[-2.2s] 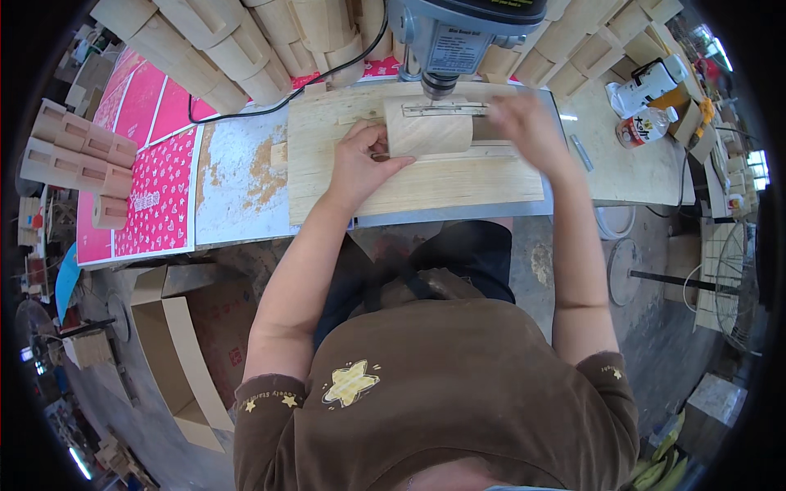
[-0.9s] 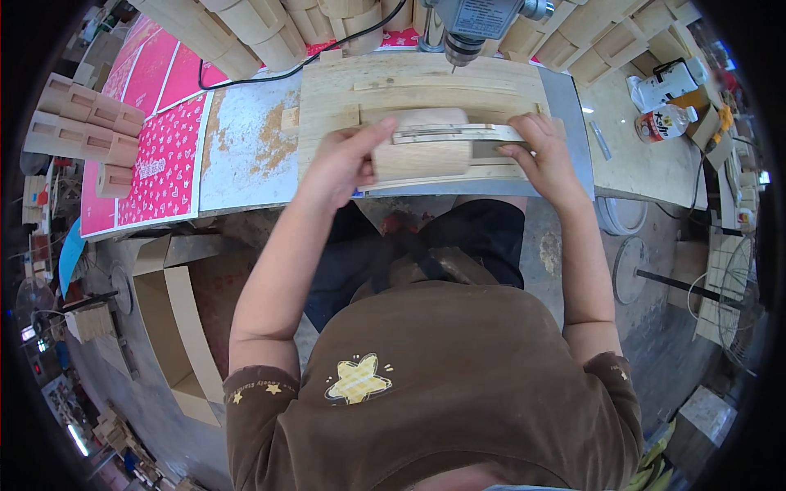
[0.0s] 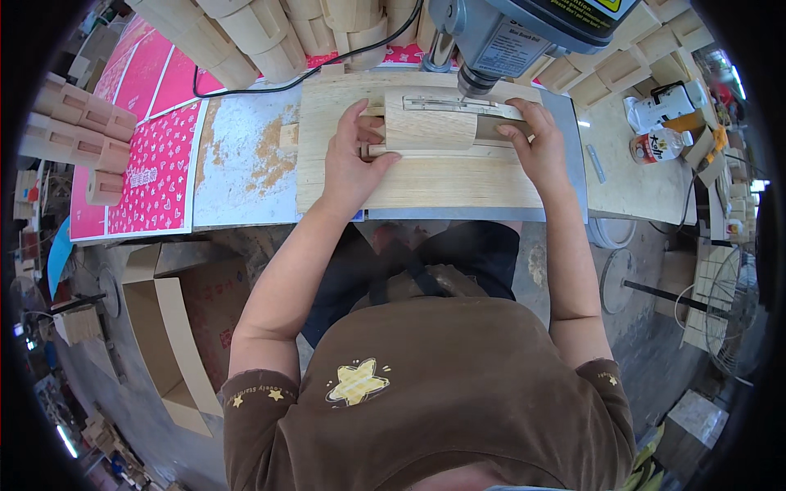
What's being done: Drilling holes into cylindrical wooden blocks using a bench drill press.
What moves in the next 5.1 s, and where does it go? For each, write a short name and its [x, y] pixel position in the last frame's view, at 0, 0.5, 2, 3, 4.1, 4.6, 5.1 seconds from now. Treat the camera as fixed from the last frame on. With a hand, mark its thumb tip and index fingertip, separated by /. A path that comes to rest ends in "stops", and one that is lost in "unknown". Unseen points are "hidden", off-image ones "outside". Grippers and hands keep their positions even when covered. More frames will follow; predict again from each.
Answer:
slotted cylindrical wooden block: [430, 120] [430, 121] [460, 123] [459, 121] [96, 188] [82, 178] [77, 184]
wooden drilling jig with guide strip: [480, 130] [481, 130] [507, 134] [507, 132] [476, 182] [490, 188] [480, 186]
left hand: [399, 157]/[369, 105] [392, 163]/[388, 125] [421, 160]/[419, 124] [420, 161]/[413, 126] [101, 202]/[88, 201] [75, 184]/[70, 179] [77, 85]/[84, 89]
right hand: [501, 127]/[509, 101] [501, 126]/[512, 97] outside outside [533, 189]/[535, 168] [543, 205]/[547, 187] [530, 204]/[534, 184]

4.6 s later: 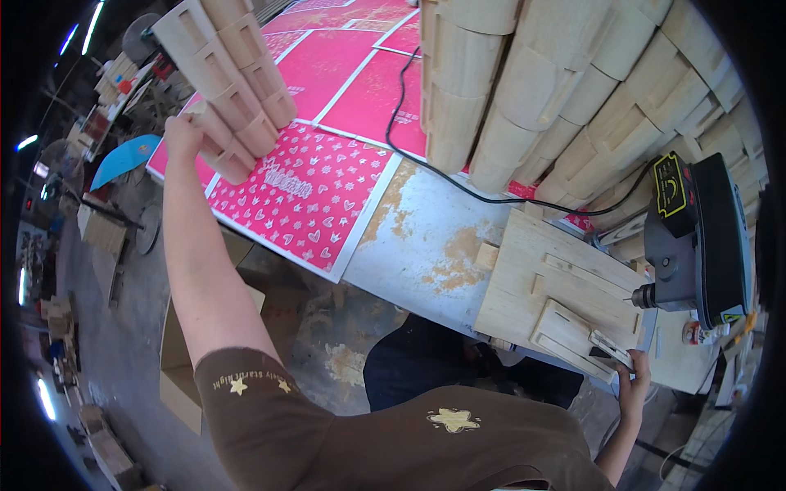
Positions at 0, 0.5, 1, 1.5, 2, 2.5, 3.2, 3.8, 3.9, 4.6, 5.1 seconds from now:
slotted cylindrical wooden block: hidden hidden [693, 33] hidden [620, 266] [551, 324] [582, 319] [581, 287] stops
wooden drilling jig with guide strip: [589, 346] [587, 345] [585, 345] [586, 344] [588, 338] [591, 335] [607, 338] [609, 305] stops
left hand: [198, 129]/[192, 119] [314, 40]/[315, 52] unknown
right hand: [619, 369]/[628, 357] [613, 367]/[623, 354] [605, 364]/[618, 349] [604, 358]/[618, 344] [611, 348]/[623, 332] [618, 337]/[626, 322] [615, 338]/[626, 321] [616, 305]/[629, 288] [615, 305]/[631, 287] [652, 297]/[655, 294] [636, 302]/[637, 298]

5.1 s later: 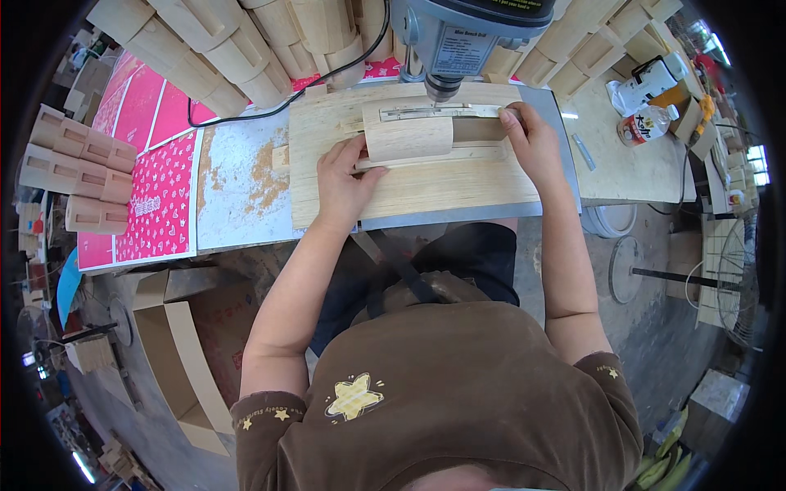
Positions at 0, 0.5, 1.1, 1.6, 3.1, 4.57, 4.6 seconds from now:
slotted cylindrical wooden block: [408, 130] [409, 130] [410, 130] [409, 130] [438, 127] [358, 185] [361, 184]
wooden drilling jig with guide strip: [457, 131] [457, 131] [458, 133] [458, 132] [486, 132] [453, 178] [454, 178]
metal drill press feed lever: hidden hidden [560, 6] [522, 74] [558, 14] hidden hidden
left hand: [383, 170]/[368, 137] [380, 170]/[370, 139] [379, 170]/[370, 137] [378, 172]/[367, 139] [404, 167]/[395, 133] [324, 162]/[325, 180] [329, 159]/[329, 178]
right hand: [499, 112]/[508, 110] [507, 106]/[515, 101] outside [506, 112]/[504, 106] outside [498, 168]/[497, 147] [497, 168]/[497, 146]

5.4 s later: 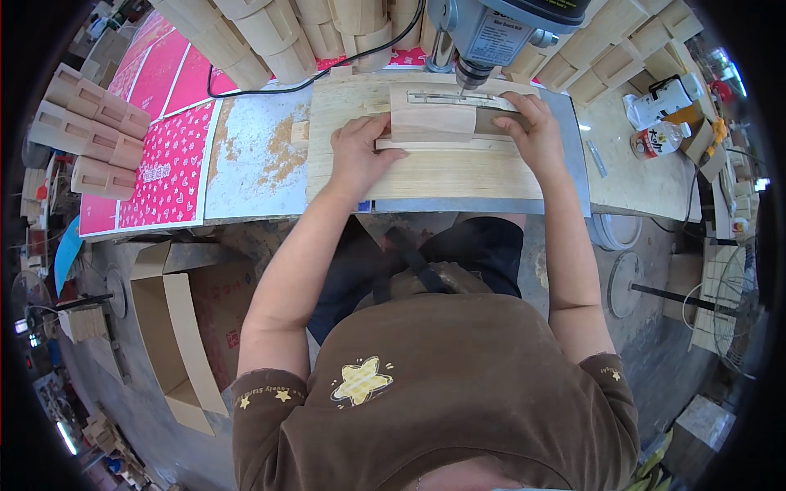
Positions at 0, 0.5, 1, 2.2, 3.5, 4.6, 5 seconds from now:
slotted cylindrical wooden block: [432, 114] [433, 117] [430, 119] [457, 118] [392, 140] [448, 136] [431, 113]
wooden drilling jig with guide strip: [479, 124] [480, 126] [478, 126] [503, 126] [489, 147] [496, 147] [475, 121]
metal drill press feed lever: hidden hidden [576, 45] [557, 61] hidden hidden hidden
left hand: [400, 153]/[389, 117] [396, 155]/[387, 123] [395, 157]/[390, 122] [424, 156]/[419, 120] [365, 169]/[351, 150] [424, 178]/[395, 133] [424, 143]/[422, 86]
right hand: [497, 120]/[504, 95] [615, 15]/outside [602, 35]/[593, 30] [570, 94]/[562, 92] [524, 144]/[530, 124] [508, 147]/[521, 120] [490, 122]/[507, 93]

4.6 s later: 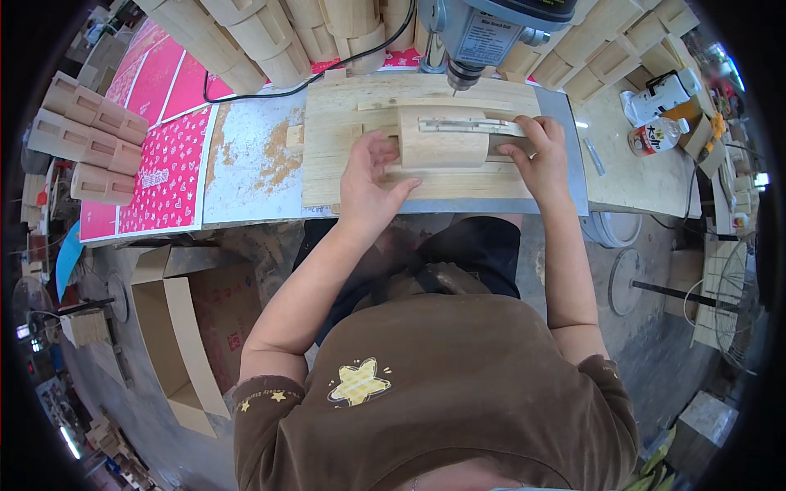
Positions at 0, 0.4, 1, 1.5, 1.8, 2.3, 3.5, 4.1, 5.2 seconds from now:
slotted cylindrical wooden block: [442, 137] [426, 115] [428, 116] [419, 116] [429, 115] hidden [446, 117] [454, 117] [458, 118]
wooden drilling jig with guide strip: [491, 147] [469, 122] [469, 123] [463, 121] [473, 123] hidden [490, 126] [498, 126] [501, 129]
metal drill press feed lever: hidden hidden hidden hidden hidden [540, 71] hidden [561, 52] hidden
left hand: [419, 180]/[389, 135] [419, 145]/[415, 88] [419, 142]/[410, 85] [426, 140]/[417, 83] [433, 141]/[422, 84] unknown
right hand: [503, 147]/[516, 120] [485, 123]/[501, 93] [476, 130]/[521, 83] outside outside [531, 107]/[525, 103] outside [584, 63]/[572, 66] [544, 61]/[548, 60]

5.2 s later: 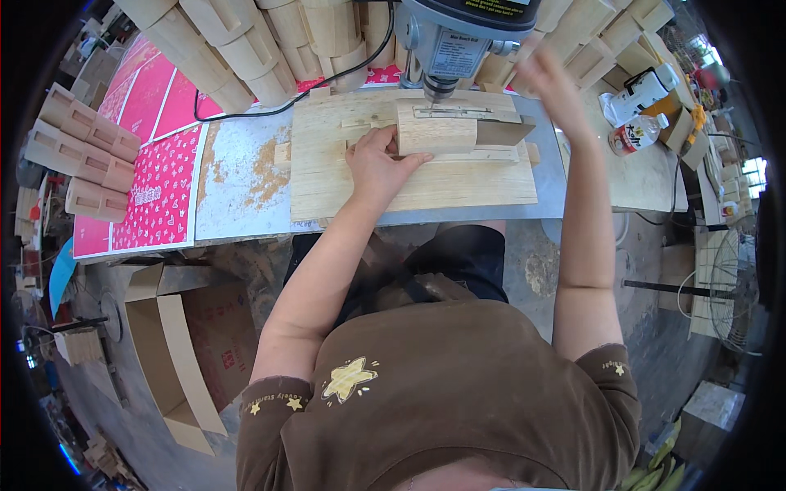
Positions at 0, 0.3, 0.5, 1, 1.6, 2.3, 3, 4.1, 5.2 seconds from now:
slotted cylindrical wooden block: [437, 128] [399, 142] [273, 170] [161, 213] [56, 198] [53, 192] stops
slotted cylindrical wooden block: hidden hidden hidden hidden hidden hidden hidden [355, 173] [406, 129]
wooden drilling jig with guide strip: [480, 136] [462, 147] [456, 173] [430, 194] [443, 200] [436, 199] [424, 195] [445, 170] [451, 134]
left hand: [430, 156]/[407, 133] [380, 173]/[362, 152] [258, 187]/[249, 180] [135, 228]/[140, 226] [52, 195]/[42, 203] [61, 137]/[39, 156] unknown
right hand: [518, 67]/[522, 66] [498, 148]/[503, 129] [502, 169]/[504, 149] [479, 190]/[482, 166] [490, 200]/[492, 178] [483, 205]/[486, 179] [466, 200]/[470, 174] [483, 167]/[484, 144] [469, 130]/[473, 100]

